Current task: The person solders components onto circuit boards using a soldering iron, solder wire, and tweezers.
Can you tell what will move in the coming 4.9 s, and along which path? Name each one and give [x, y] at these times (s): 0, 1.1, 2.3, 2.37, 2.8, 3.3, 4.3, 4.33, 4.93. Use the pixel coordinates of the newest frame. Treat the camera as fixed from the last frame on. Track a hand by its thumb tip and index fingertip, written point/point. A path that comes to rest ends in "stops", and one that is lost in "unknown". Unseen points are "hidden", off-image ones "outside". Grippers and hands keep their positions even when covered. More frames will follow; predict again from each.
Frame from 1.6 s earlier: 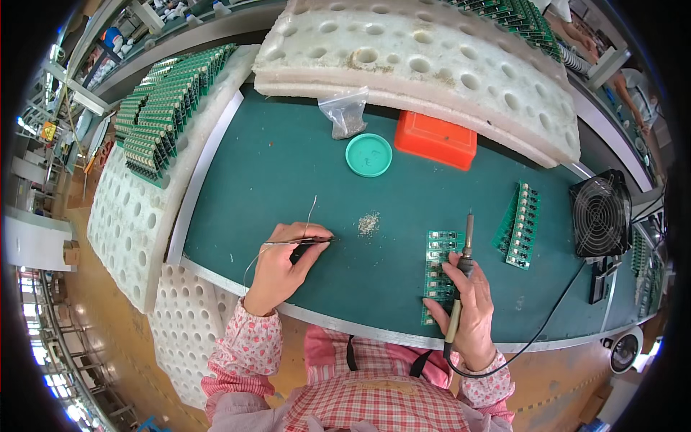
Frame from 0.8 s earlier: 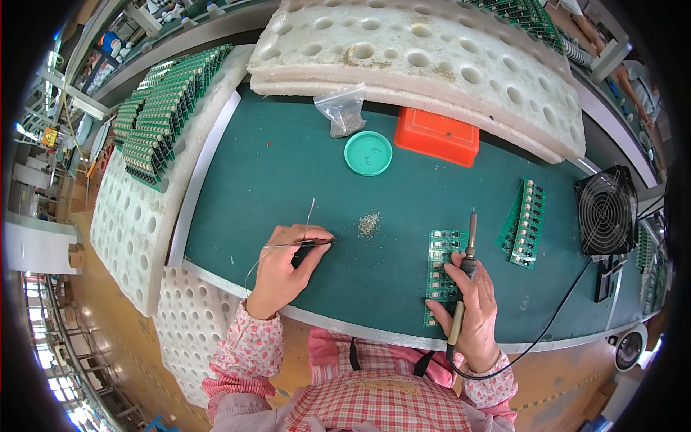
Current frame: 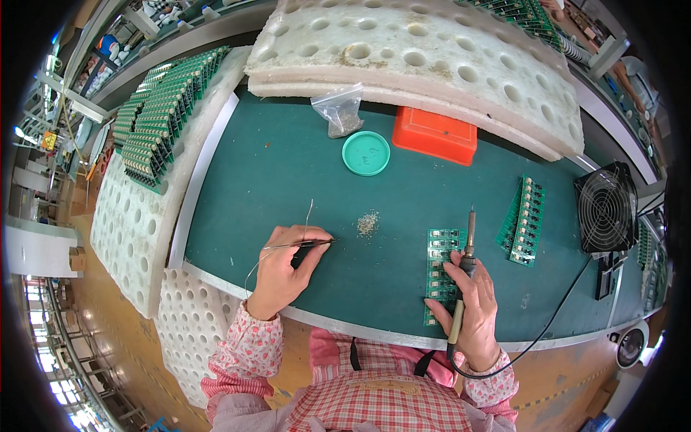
soldering iron: hidden [479, 281] [514, 290] [513, 285] [513, 274] [514, 275] [483, 302] [484, 301] [496, 302]
black tweezers: [303, 244] [401, 238] [409, 249] [409, 250] stops
solder wire: [303, 232] [408, 225] [414, 236] [414, 236] [415, 238] [414, 241] stops
left hand: [321, 245]/[326, 237] [416, 243]/[420, 237] [422, 249]/[427, 242] stops

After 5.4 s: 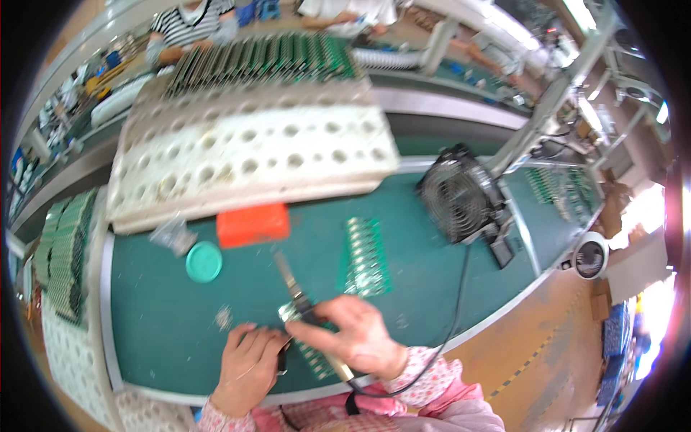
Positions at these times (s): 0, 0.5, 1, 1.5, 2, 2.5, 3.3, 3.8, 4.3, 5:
soldering iron: [310, 319] [374, 321] [374, 323] [371, 323] [373, 325] [379, 330] [377, 331] [377, 331] [378, 333] [371, 332]
black tweezers: [284, 348] [236, 346] [232, 332] [233, 333] [233, 332] [272, 330] stops
solder wire: [251, 332] [229, 346] [226, 335] [228, 335] [228, 335] [265, 333] stops
green circuit board panel: [310, 346] [316, 333] stops
left hand: [275, 351]/[284, 338] [248, 344]/[247, 339] [245, 329]/[243, 324] [246, 328]/[245, 323] [245, 329]/[246, 324] [283, 326]/[283, 321] stops
right hand: [324, 339]/[296, 325] [358, 326]/[355, 312] [363, 327]/[363, 315] [363, 328]/[363, 315] [362, 330]/[363, 318] [369, 334]/[373, 319] [363, 335]/[370, 324] [363, 335]/[370, 325] [375, 333]/[377, 324] [372, 334]/[370, 325]

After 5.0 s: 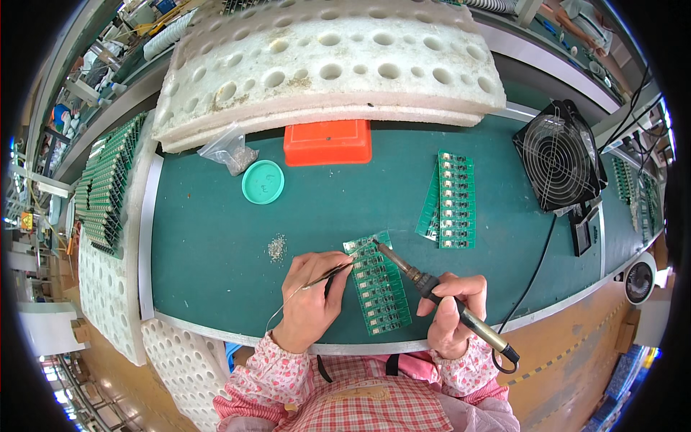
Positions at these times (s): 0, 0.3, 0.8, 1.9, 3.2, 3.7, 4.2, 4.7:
soldering iron: [443, 296] [425, 297] [421, 300] [404, 271] [420, 264] stops
black tweezers: [328, 275] [331, 276] [335, 276] [306, 276] [271, 282] stops
solder wire: [322, 276] [322, 278] [324, 280] [296, 279] [263, 286] stops
left hand: [344, 270]/[347, 261] [345, 271]/[347, 261] [347, 271]/[350, 260] [323, 270]/[322, 261] [287, 277]/[284, 270] [286, 277]/[283, 271] [287, 276]/[286, 271] [282, 278]/[280, 272]
right hand: [444, 300]/[442, 286] [411, 293]/[417, 290] [402, 293]/[406, 289] [384, 296]/[389, 267] [391, 289]/[409, 250] stops

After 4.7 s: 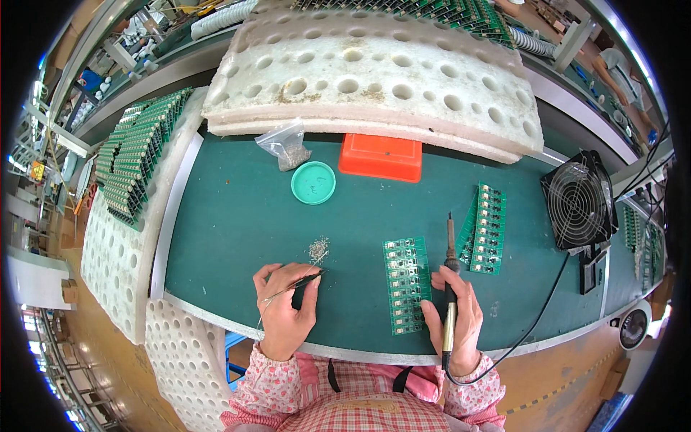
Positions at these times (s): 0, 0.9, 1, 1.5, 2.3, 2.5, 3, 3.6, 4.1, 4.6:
soldering iron: [451, 284] [452, 287] [455, 292] [455, 298] [473, 314] [473, 310] [469, 308] [461, 309] [452, 308] [435, 316]
black tweezers: [300, 283] [322, 285] [348, 284] [359, 275] [361, 279] stops
solder wire: [290, 284] [311, 287] [335, 287] [347, 277] [350, 280] [351, 280] [351, 280] [351, 282] stops
left hand: [313, 279]/[314, 272] [335, 284]/[336, 277] [361, 282]/[364, 275] [374, 276]/[378, 268] [375, 276]/[381, 268] [376, 277]/[382, 269] stops
right hand: [421, 302]/[444, 268] [422, 305]/[447, 271] [425, 310]/[450, 277] [426, 315]/[451, 282] [457, 315]/[462, 305] [467, 314]/[471, 302] [461, 311]/[463, 301] [451, 302]/[454, 297] [432, 301]/[437, 296] [416, 310]/[420, 305]

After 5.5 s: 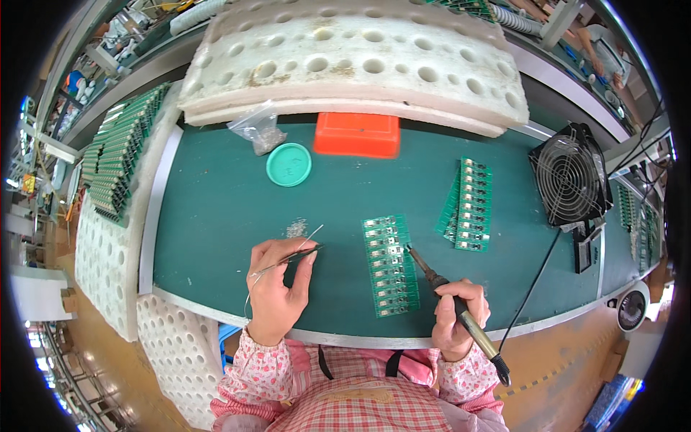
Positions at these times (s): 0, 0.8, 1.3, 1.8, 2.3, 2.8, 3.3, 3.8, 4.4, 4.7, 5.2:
soldering iron: [453, 301] [455, 297] [453, 297] [453, 301] [452, 302] [455, 304] [452, 304] [448, 301] [434, 307] [424, 308] [444, 308]
black tweezers: [293, 256] [286, 255] [286, 254] [338, 266] [343, 271] [345, 270] [344, 270] [345, 270] [347, 275] [348, 271] [350, 269]
solder wire: [284, 259] [276, 259] [276, 258] [326, 268] [334, 272] stops
left hand: [310, 255]/[308, 245] [300, 251]/[300, 247] [300, 251]/[301, 247] [352, 264]/[356, 256] [359, 267]/[365, 257] stops
right hand: [438, 295]/[442, 291] [443, 297]/[446, 290] [442, 296]/[444, 290] [439, 294]/[442, 291] [436, 296]/[442, 291] [442, 302]/[446, 297] [445, 309]/[446, 299] [438, 303]/[440, 297] [411, 300]/[417, 296] [404, 299]/[409, 295] [426, 298]/[431, 296]

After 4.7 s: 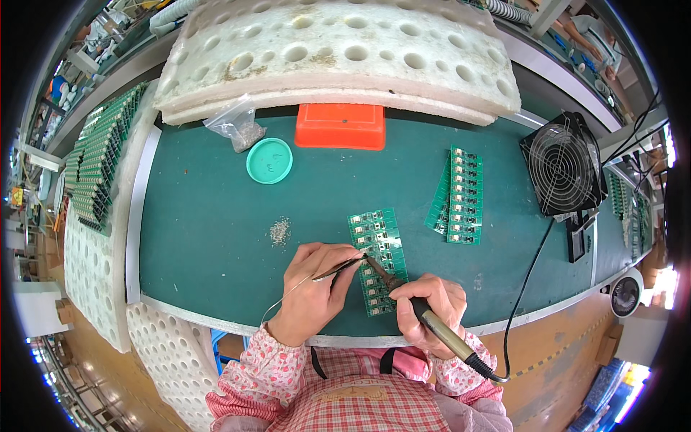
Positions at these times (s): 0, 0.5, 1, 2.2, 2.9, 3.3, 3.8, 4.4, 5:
soldering iron: [417, 306] [438, 304] [404, 265] [422, 278] [431, 289] [445, 302] [442, 316] [434, 310] [425, 314]
black tweezers: [337, 269] [338, 267] [265, 256] [292, 261] [332, 278] stops
solder wire: [323, 271] [324, 271] [254, 259] [281, 263] [323, 279] stops
left hand: [351, 265]/[358, 253] [353, 264]/[357, 254] [283, 256]/[282, 247] [306, 259]/[308, 254] [347, 273]/[354, 264] [346, 272]/[353, 264] [350, 272]/[353, 264] stops
right hand: [396, 297]/[401, 293] [419, 295]/[424, 292] [386, 291]/[392, 255] [397, 287]/[410, 262] [409, 290]/[421, 274] [422, 302]/[433, 289] [433, 323]/[440, 309] [419, 304]/[425, 300] [408, 305]/[413, 301]

